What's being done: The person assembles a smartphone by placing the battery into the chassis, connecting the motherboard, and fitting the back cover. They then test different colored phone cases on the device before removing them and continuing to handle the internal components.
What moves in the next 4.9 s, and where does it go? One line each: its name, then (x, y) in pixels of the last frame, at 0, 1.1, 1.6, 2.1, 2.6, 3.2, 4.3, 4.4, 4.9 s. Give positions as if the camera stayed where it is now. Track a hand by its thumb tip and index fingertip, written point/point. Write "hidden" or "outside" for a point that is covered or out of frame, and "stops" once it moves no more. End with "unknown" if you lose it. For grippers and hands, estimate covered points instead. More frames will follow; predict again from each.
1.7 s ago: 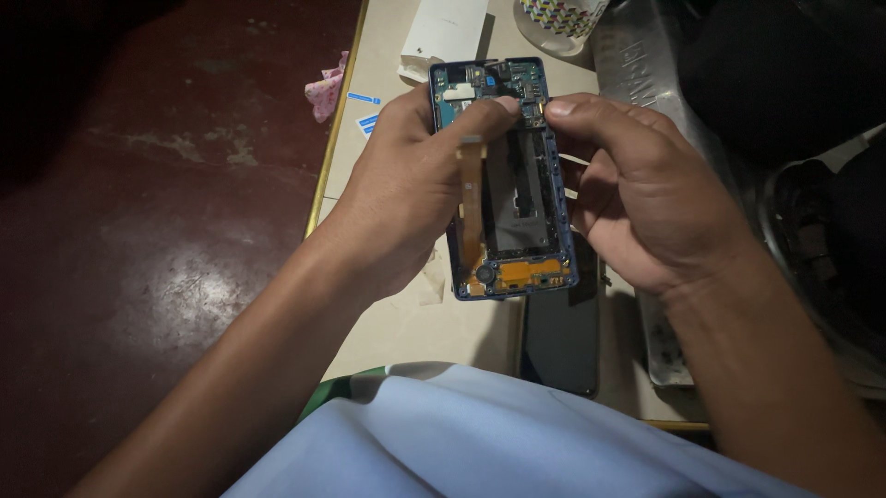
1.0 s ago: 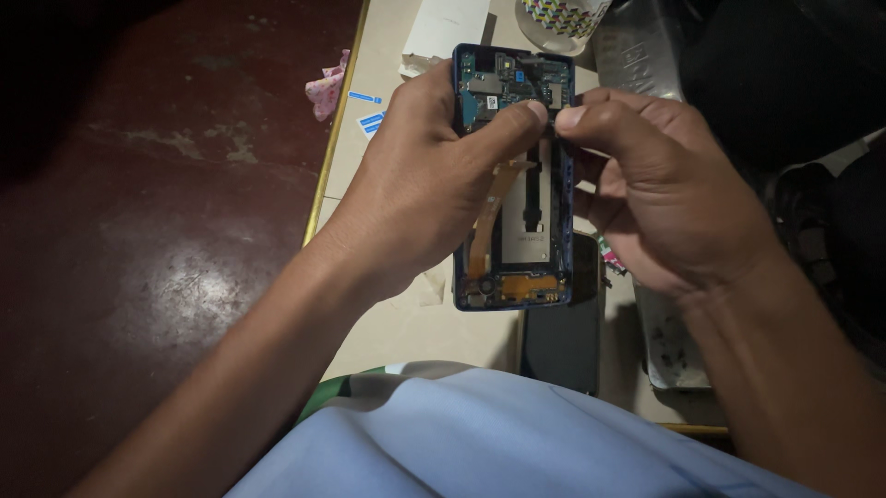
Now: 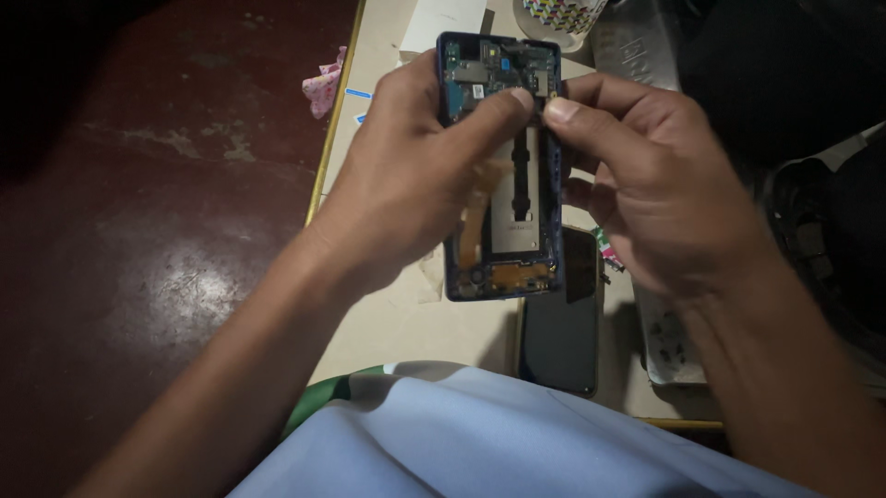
open blue smartphone chassis: (503, 169) (514, 166) (517, 160) (514, 159) (520, 163) (525, 184) stops
left hand: (524, 95)/(514, 120) (543, 88)/(530, 109) (541, 90)/(531, 107) (528, 79)/(536, 94) (522, 67)/(552, 78) (535, 95)/(549, 129) (538, 85)/(541, 119) (542, 80)/(543, 117) (537, 88)/(538, 117)
right hand: (554, 110)/(532, 130) (572, 103)/(550, 126) (582, 100)/(560, 117) (587, 82)/(542, 104) (621, 58)/(552, 70) (580, 66)/(552, 71) (571, 80)/(551, 65) (575, 75)/(550, 57) (581, 93)/(549, 55)

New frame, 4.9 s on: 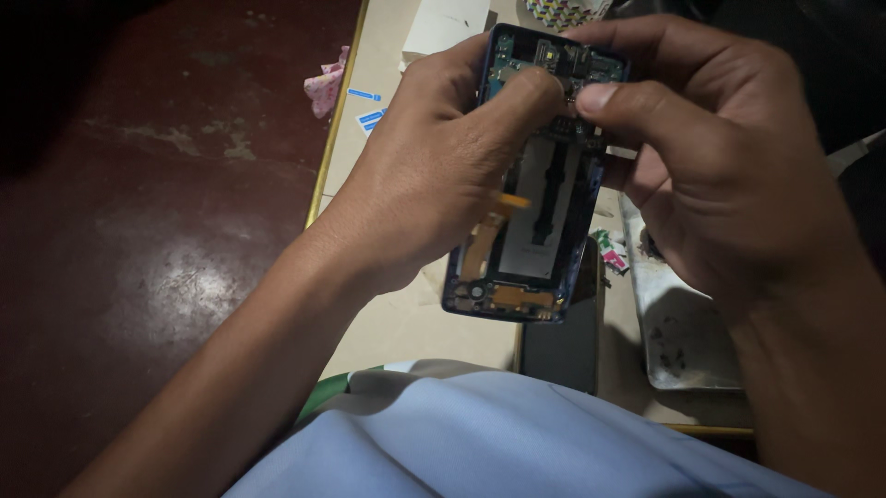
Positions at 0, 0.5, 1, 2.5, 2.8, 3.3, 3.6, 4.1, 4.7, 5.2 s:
open blue smartphone chassis: (533, 177) (532, 178) (523, 179) (477, 140) (471, 145) (493, 127) (491, 119) (504, 104) (507, 93) (510, 92)
left hand: (550, 84)/(548, 114) (560, 70)/(560, 100) (534, 71)/(547, 109) (493, 143)/(456, 122) (476, 117)/(462, 110) (456, 97)/(488, 105) (449, 86)/(481, 98) (456, 48)/(491, 84) (459, 44)/(499, 74) (459, 42)/(493, 64)
right hand: (595, 90)/(562, 52) (585, 85)/(566, 58) (599, 69)/(565, 60) (537, 158)/(529, 134) (533, 165)/(521, 139) (556, 146)/(548, 118) (557, 144)/(548, 111) (572, 134)/(566, 96) (574, 131)/(572, 86) (572, 126)/(562, 84)

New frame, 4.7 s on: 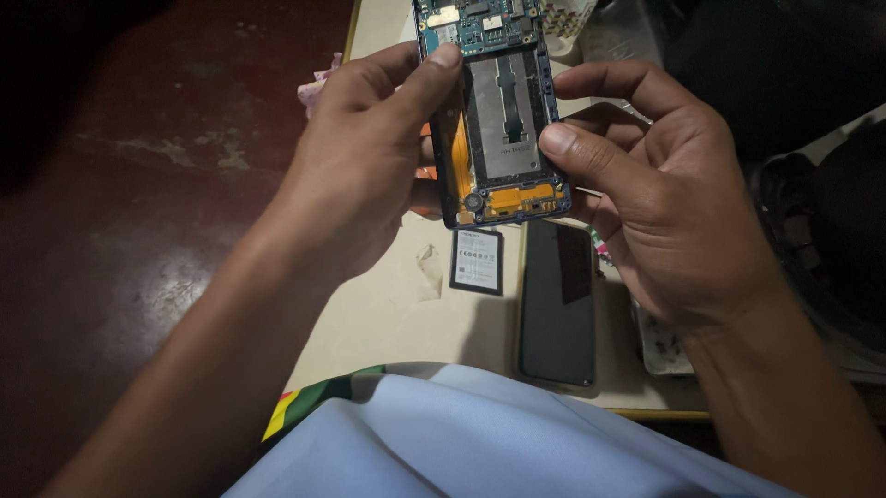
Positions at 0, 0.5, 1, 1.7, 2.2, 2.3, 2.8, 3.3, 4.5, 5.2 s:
left hand: (442, 52)/(483, 80) (441, 50)/(477, 71) (430, 70)/(465, 96) (418, 50)/(465, 68) (425, 57)/(463, 88) (429, 50)/(469, 79) (433, 44)/(476, 70) (423, 51)/(462, 72) (424, 46)/(476, 65) (424, 47)/(470, 54)
right hand: (558, 134)/(554, 90) (555, 128)/(544, 88) (534, 146)/(526, 113) (534, 136)/(527, 100) (533, 137)/(526, 96) (535, 135)/(527, 93) (533, 135)/(527, 89) (530, 143)/(522, 101) (530, 137)/(523, 91) (523, 144)/(520, 100)

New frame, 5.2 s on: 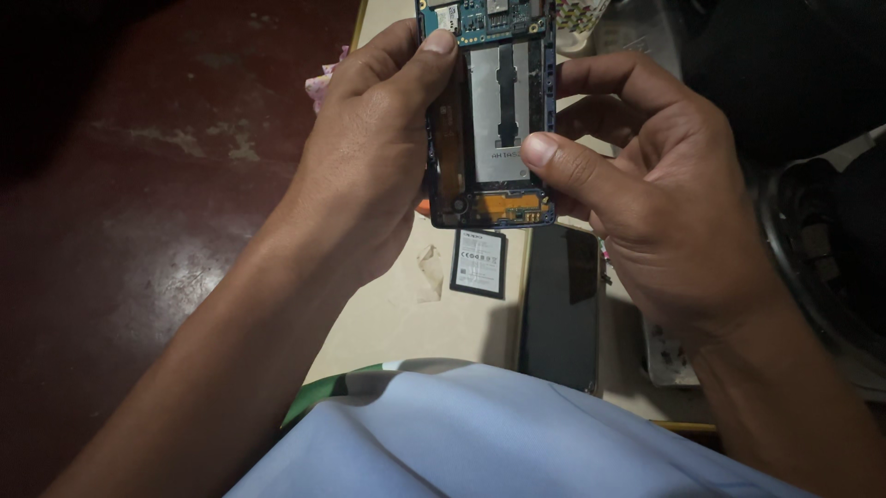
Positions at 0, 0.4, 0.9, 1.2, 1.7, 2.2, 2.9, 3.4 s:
open blue smartphone chassis: (489, 94) (495, 88) (495, 85) (489, 81) (499, 89) (507, 97) (514, 99) (514, 101)
left hand: (437, 41)/(484, 49) (436, 35)/(491, 51) (436, 33)/(487, 50) (439, 19)/(490, 27) (446, 21)/(503, 39) (482, 94)/(505, 52) (503, 93)/(521, 37) (498, 90)/(524, 39)
right hand: (536, 143)/(534, 98) (548, 132)/(540, 77) (541, 131)/(538, 83) (534, 137)/(536, 81) (553, 130)/(549, 88) (546, 114)/(512, 49) (542, 120)/(496, 43) (542, 123)/(492, 46)

